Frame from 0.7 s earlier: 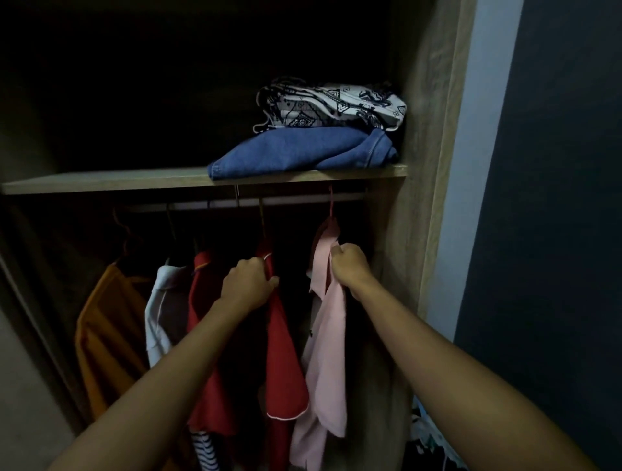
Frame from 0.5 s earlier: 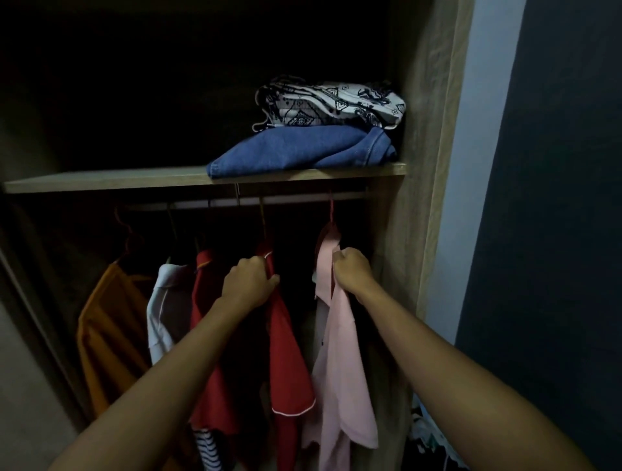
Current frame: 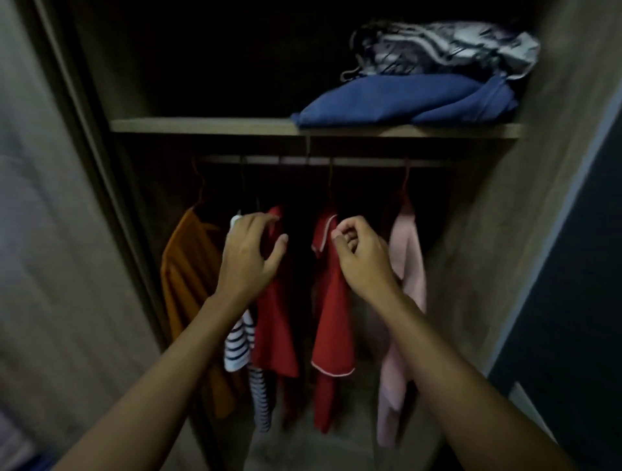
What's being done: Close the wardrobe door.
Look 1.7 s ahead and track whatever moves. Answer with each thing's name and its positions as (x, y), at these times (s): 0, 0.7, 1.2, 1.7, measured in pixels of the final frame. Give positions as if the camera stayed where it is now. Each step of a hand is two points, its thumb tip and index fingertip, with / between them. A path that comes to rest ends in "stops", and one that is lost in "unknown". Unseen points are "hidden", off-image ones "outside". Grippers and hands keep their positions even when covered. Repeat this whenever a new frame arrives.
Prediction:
wooden sliding wardrobe door: (63, 272) (28, 276) (49, 277) (128, 279)
left hand: (282, 236)/(274, 221) (122, 273)/(94, 247) (135, 279)/(112, 253) (199, 288)/(179, 257)
right hand: (337, 233)/(338, 234) (162, 383)/(171, 397) (161, 378)/(179, 392) (240, 392)/(257, 403)

